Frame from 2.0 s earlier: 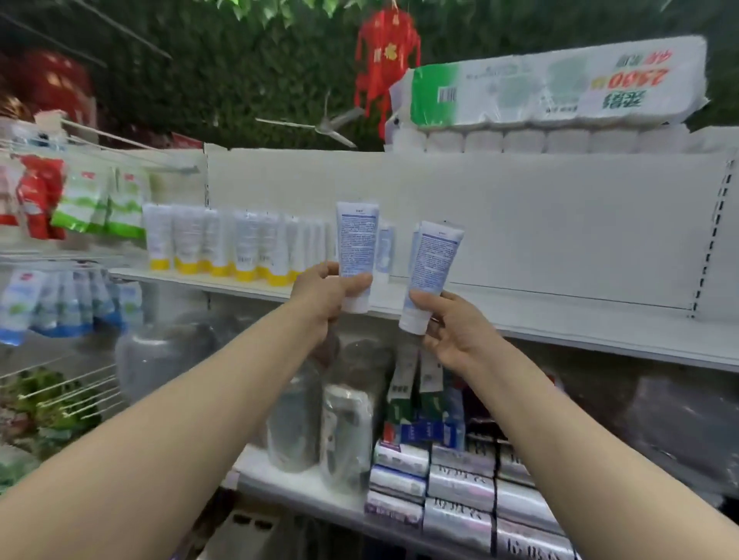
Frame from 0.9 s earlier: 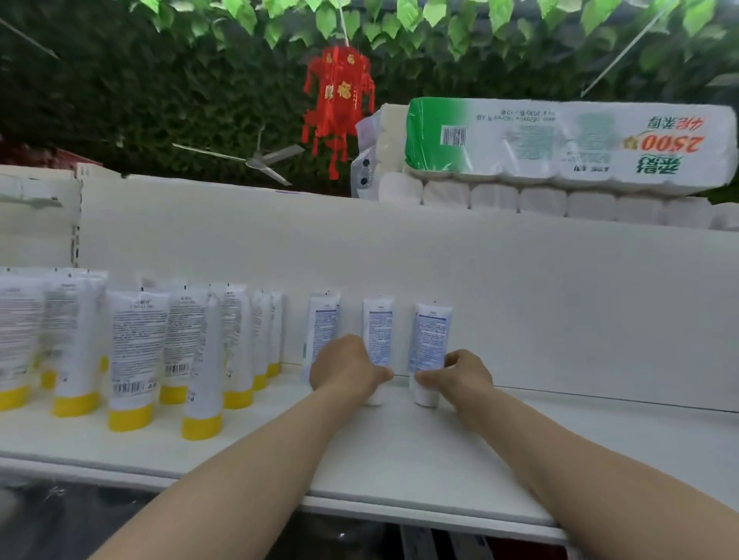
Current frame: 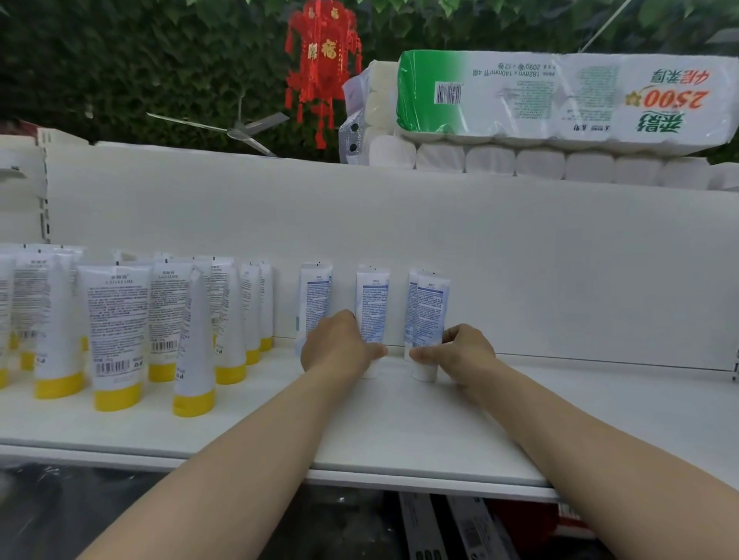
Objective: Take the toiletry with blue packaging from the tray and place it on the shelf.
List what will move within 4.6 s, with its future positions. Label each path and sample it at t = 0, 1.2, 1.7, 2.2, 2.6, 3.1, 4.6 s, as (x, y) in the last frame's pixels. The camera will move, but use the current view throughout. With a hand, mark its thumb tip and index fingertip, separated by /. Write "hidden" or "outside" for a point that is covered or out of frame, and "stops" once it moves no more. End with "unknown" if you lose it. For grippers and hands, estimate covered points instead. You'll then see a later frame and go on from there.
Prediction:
left hand: (387, 343)/(356, 334) (383, 348)/(355, 333) (384, 349)/(354, 338) (382, 347)/(356, 343) (392, 359)/(355, 352) outside outside
right hand: (410, 354)/(435, 343) (412, 355)/(434, 344) (410, 354)/(435, 345) (407, 355)/(436, 347) (476, 372)/(504, 353) outside outside

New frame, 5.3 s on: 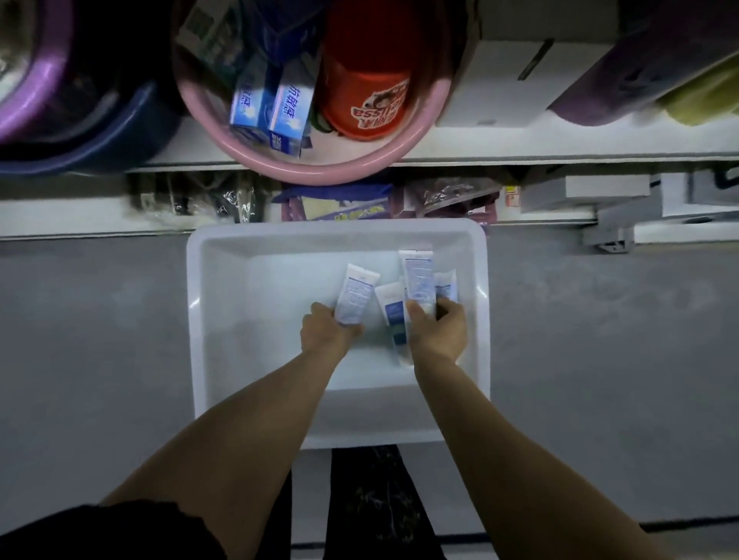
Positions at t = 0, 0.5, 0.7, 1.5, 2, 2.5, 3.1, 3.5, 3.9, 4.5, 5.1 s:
white tube with blue label: (354, 299) (305, 301) (224, 303) hidden hidden hidden hidden hidden hidden hidden hidden
white tube with blue label: (419, 285) (378, 301) (315, 314) hidden hidden hidden hidden hidden hidden hidden hidden
left hand: (368, 327)/(335, 320) (324, 316)/(311, 325) (249, 318)/(243, 324) unknown
right hand: (410, 300)/(421, 301) (379, 310)/(382, 316) (313, 323)/(321, 331) unknown

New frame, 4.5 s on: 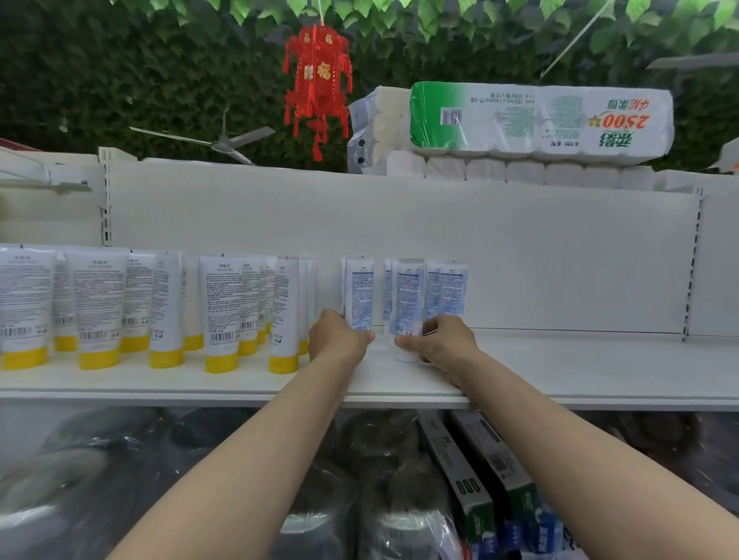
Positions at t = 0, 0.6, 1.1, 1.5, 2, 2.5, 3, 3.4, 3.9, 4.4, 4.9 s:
left hand: (371, 328)/(347, 321) (370, 328)/(345, 320) (368, 328)/(342, 320) (370, 329)/(337, 320) (521, 340)/(451, 302) outside outside outside outside outside outside
right hand: (392, 339)/(414, 339) (390, 338)/(412, 337) (391, 340)/(413, 340) (391, 335)/(418, 329) (579, 351)/(599, 330) outside outside outside outside outside outside

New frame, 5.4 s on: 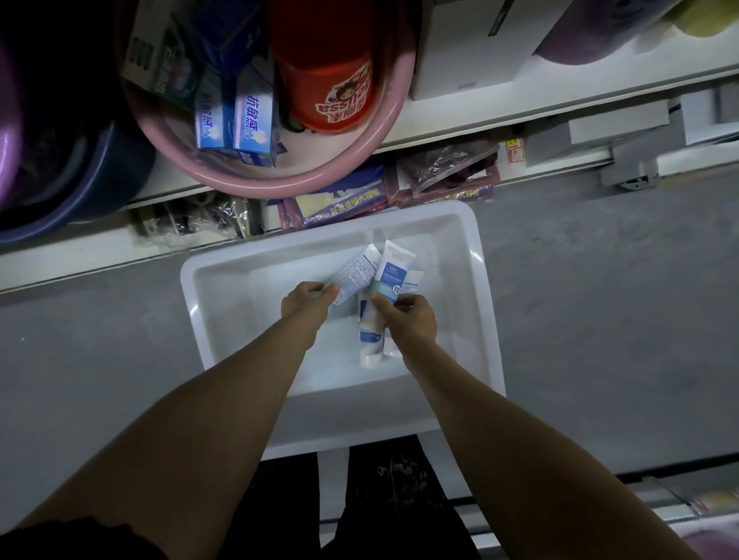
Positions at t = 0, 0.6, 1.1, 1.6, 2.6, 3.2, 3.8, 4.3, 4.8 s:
white tube with blue label: (352, 277) (352, 289) (328, 309) outside hidden hidden hidden hidden hidden
white tube with blue label: (388, 283) (382, 290) (356, 317) outside hidden hidden hidden hidden hidden
left hand: (337, 280)/(323, 285) (347, 301)/(338, 311) (328, 324)/(335, 340) outside unknown
right hand: (373, 294)/(391, 299) (356, 303)/(372, 305) (345, 334)/(345, 326) outside unknown

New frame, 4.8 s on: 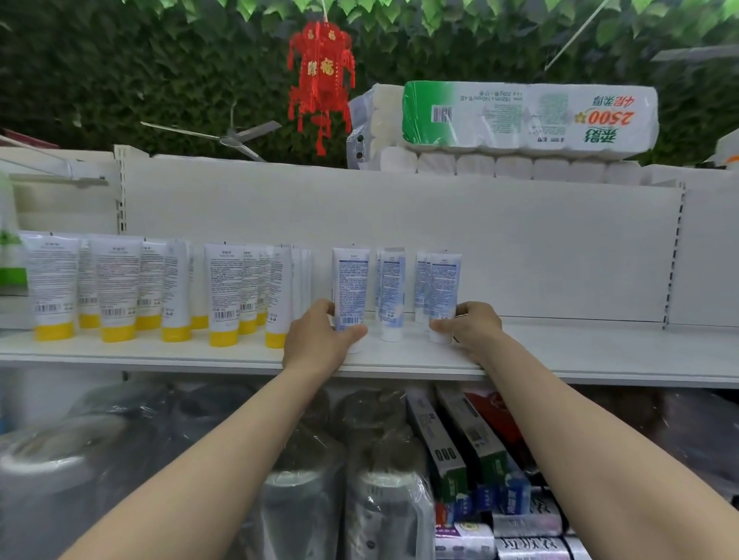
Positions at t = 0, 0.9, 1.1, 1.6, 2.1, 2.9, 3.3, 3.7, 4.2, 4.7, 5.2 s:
left hand: (365, 320)/(339, 308) (362, 322)/(335, 308) (362, 321)/(335, 307) (361, 323)/(334, 307) (362, 323)/(334, 309) (681, 379)/(609, 332) outside outside outside outside outside
right hand: (427, 324)/(443, 316) (428, 326)/(443, 318) (427, 325)/(444, 319) (426, 325)/(444, 321) (428, 323)/(451, 317) outside outside outside outside outside outside

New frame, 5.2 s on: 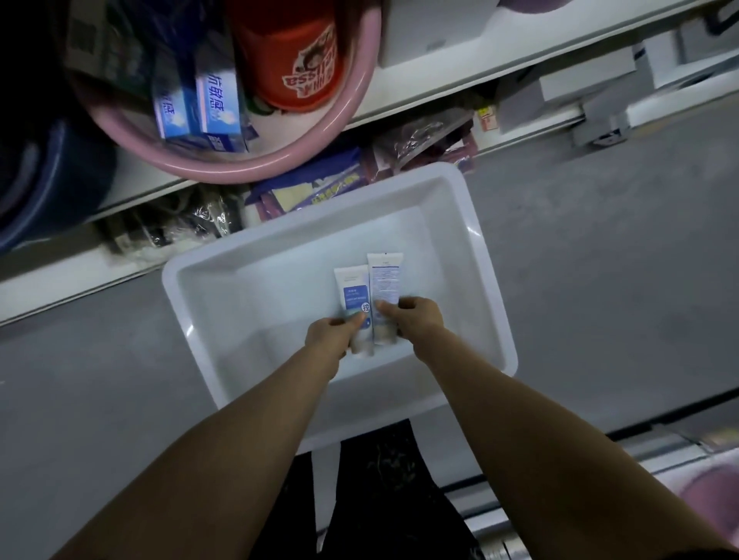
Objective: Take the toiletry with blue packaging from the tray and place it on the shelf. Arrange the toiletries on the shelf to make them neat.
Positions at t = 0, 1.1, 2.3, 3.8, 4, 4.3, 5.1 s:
white tube with blue label: (357, 305) outside hidden hidden hidden hidden hidden
white tube with blue label: (386, 293) (143, 414) hidden hidden hidden hidden hidden
left hand: (366, 314)/(356, 326) outside/(24, 492) unknown
right hand: (372, 305)/(383, 310) (99, 465)/(139, 432) unknown

